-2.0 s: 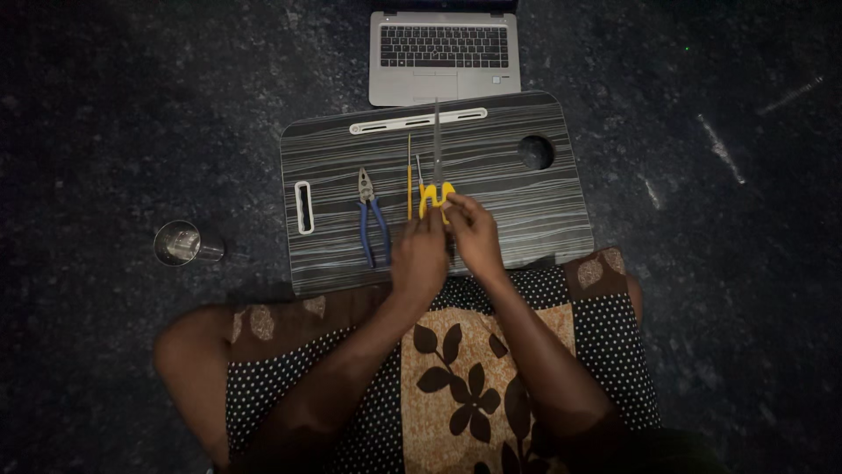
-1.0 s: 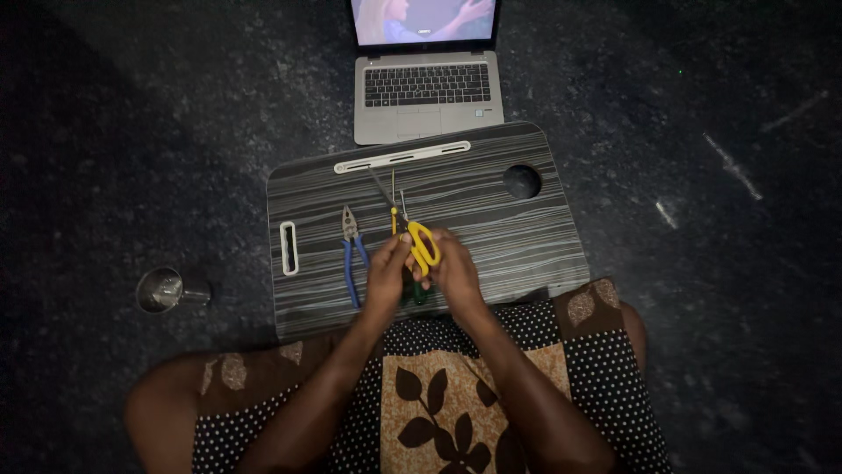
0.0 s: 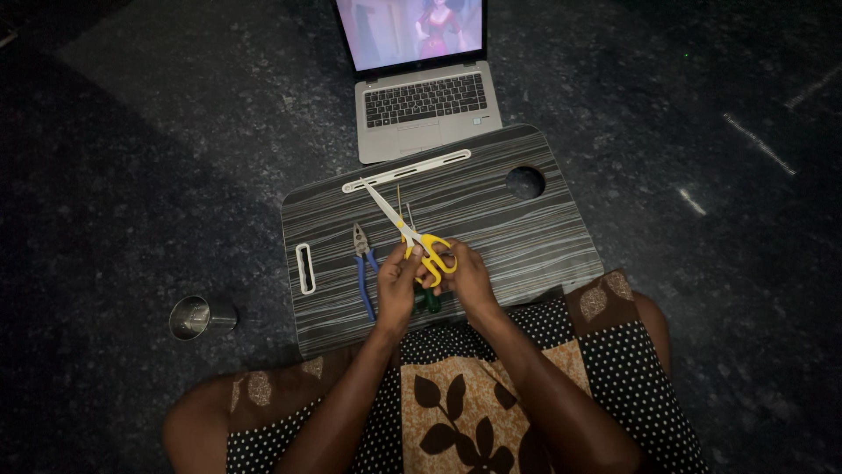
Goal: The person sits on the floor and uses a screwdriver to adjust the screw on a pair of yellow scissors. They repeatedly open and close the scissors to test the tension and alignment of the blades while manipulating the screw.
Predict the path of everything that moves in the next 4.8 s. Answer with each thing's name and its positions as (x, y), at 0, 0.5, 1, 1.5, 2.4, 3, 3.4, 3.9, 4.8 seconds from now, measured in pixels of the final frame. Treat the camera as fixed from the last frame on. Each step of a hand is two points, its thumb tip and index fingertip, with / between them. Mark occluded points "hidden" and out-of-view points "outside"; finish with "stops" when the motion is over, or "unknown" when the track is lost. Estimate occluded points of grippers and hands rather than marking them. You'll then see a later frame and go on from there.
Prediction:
yellow-handled scissors: (408, 233) (409, 231) (409, 229) (415, 228) (437, 229) (405, 234) (395, 229) (411, 213) (414, 217)
left hand: (419, 248)/(431, 249) (418, 246)/(432, 248) (416, 246)/(428, 247) (417, 246)/(426, 236) (414, 241)/(428, 235) (398, 236)/(408, 230) (389, 231)/(397, 219) (426, 244)/(429, 232) (425, 250)/(430, 239)
right hand: (457, 242)/(431, 248) (458, 242)/(430, 245) (458, 242)/(432, 244) (439, 247)/(434, 240) (442, 247)/(439, 237) (418, 264)/(424, 239) (414, 274)/(420, 270) (431, 260)/(430, 255) (430, 263)/(432, 261)

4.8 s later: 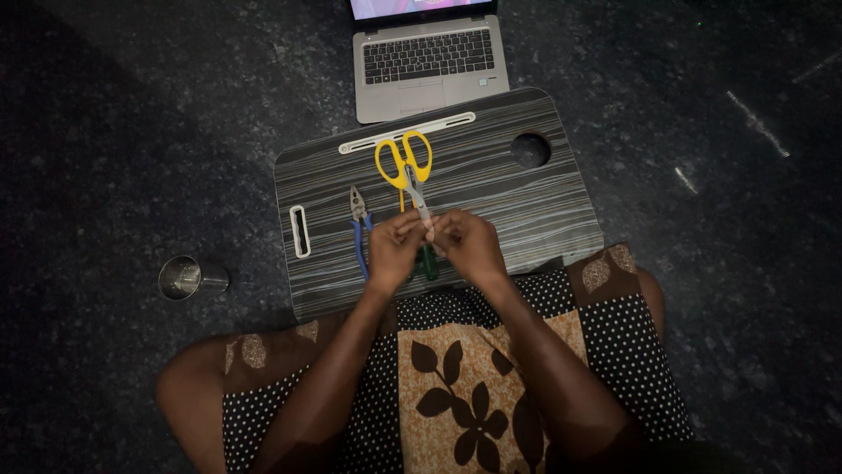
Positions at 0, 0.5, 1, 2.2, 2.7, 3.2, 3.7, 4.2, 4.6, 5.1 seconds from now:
left hand: (426, 224)/(431, 213) (427, 228)/(433, 230) (430, 235)/(433, 230) (425, 226)/(427, 221) (425, 225)/(426, 216) (424, 224)/(425, 215) (425, 224)/(426, 215) (428, 226)/(430, 221) (413, 218)/(415, 211) (406, 211)/(408, 201)
right hand: (431, 237)/(433, 235) (441, 241)/(442, 240) (441, 242)/(444, 242) (440, 239)/(441, 239) (433, 246)/(438, 241) (436, 242)/(438, 237) (437, 239)/(439, 235) (440, 233)/(442, 236) (457, 219)/(458, 217) (462, 213)/(463, 210)

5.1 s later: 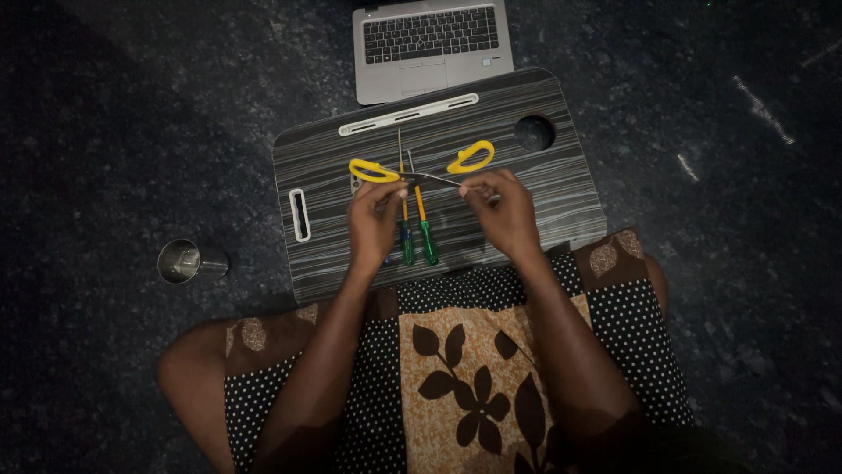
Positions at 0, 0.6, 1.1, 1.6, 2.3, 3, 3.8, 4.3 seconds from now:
yellow-handled scissors: (424, 176) (411, 171) (393, 170) (391, 170) (393, 161) (444, 190) (461, 202) (454, 206)
left hand: (405, 193)/(407, 183) (428, 208)/(427, 206) (424, 204)/(423, 200) (426, 202)/(425, 196) (418, 195)/(418, 188) (439, 220)/(438, 215) (441, 227)/(440, 220) (456, 233)/(450, 210)
right hand: (462, 194)/(464, 192) (450, 201)/(447, 203) (441, 207)/(435, 198) (434, 212)/(432, 196) (428, 217)/(420, 212) (456, 183)/(470, 165) (478, 178)/(487, 157) (473, 174)/(493, 157)

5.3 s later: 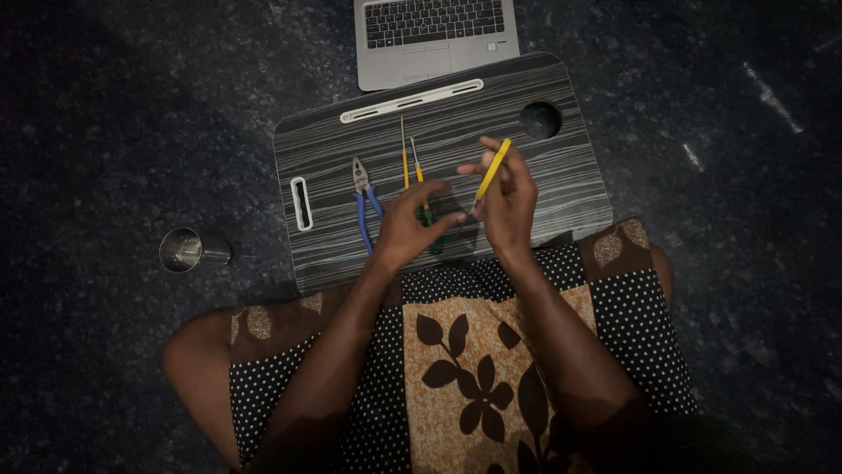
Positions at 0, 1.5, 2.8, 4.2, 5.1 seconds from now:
yellow-handled scissors: (479, 199) (470, 185) (415, 161) (428, 166) (438, 174)
left hand: (463, 221)/(447, 187) (456, 214)/(463, 215) (419, 176)/(428, 169) (434, 190)/(431, 176) (434, 192)/(433, 182)
right hand: (487, 156)/(484, 137) (477, 168)/(478, 128) (433, 197)/(441, 181) (454, 190)/(454, 186) (438, 188)/(473, 138)

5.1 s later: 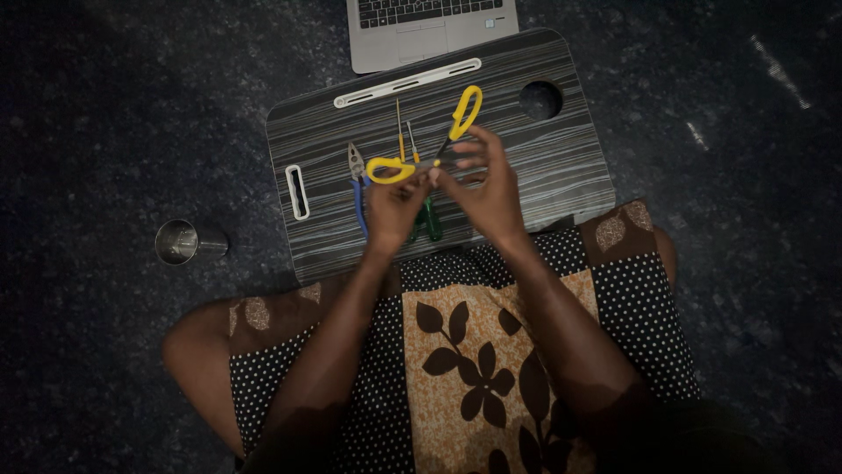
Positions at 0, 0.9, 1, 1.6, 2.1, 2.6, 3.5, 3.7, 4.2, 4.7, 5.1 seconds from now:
yellow-handled scissors: (434, 162) (442, 166) (443, 164) (450, 157) (436, 148) (444, 158) (452, 163) (448, 169) (467, 153) (438, 185) (442, 177)
left hand: (431, 181)/(429, 170) (444, 194)/(439, 174) (444, 194)/(439, 177) (445, 196)/(443, 170) (442, 189)/(443, 179) (443, 190)/(443, 179) (451, 198)/(452, 182) (453, 195)/(454, 179) (429, 176)/(429, 166) (424, 167)/(428, 156) (404, 161)/(409, 164)
right hand: (434, 177)/(468, 124) (438, 177)/(463, 119) (439, 176)/(464, 119) (446, 167)/(467, 120) (448, 172)/(449, 146) (460, 167)/(457, 153) (457, 165)/(459, 150) (452, 169)/(454, 158) (501, 135)/(508, 129) (457, 158)/(460, 147) (476, 146)/(476, 145)

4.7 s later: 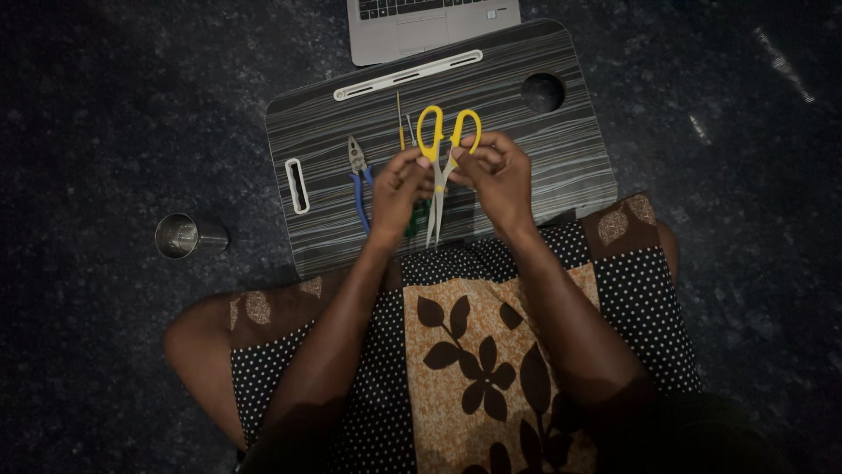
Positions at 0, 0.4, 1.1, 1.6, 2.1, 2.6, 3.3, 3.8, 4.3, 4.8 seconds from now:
yellow-handled scissors: (439, 180) (443, 173) (443, 171) (436, 146) (440, 145) (439, 155) (444, 160) (449, 161) (448, 193) (448, 194)
left hand: (425, 163)/(429, 152) (405, 157)/(410, 159) (383, 151)/(399, 164) (375, 146)/(393, 152) (375, 147)/(394, 151) (376, 148)/(384, 139) (387, 150)/(393, 145) (396, 147)/(404, 151) (417, 156)/(420, 143) (417, 156)/(422, 143)
right hand: (459, 153)/(461, 143) (477, 141)/(478, 140) (479, 139)/(484, 141) (487, 135)/(493, 139) (491, 135)/(498, 137) (490, 140)/(491, 141) (503, 132)/(495, 145) (484, 135)/(478, 127) (450, 165)/(442, 148) (452, 162)/(435, 142)

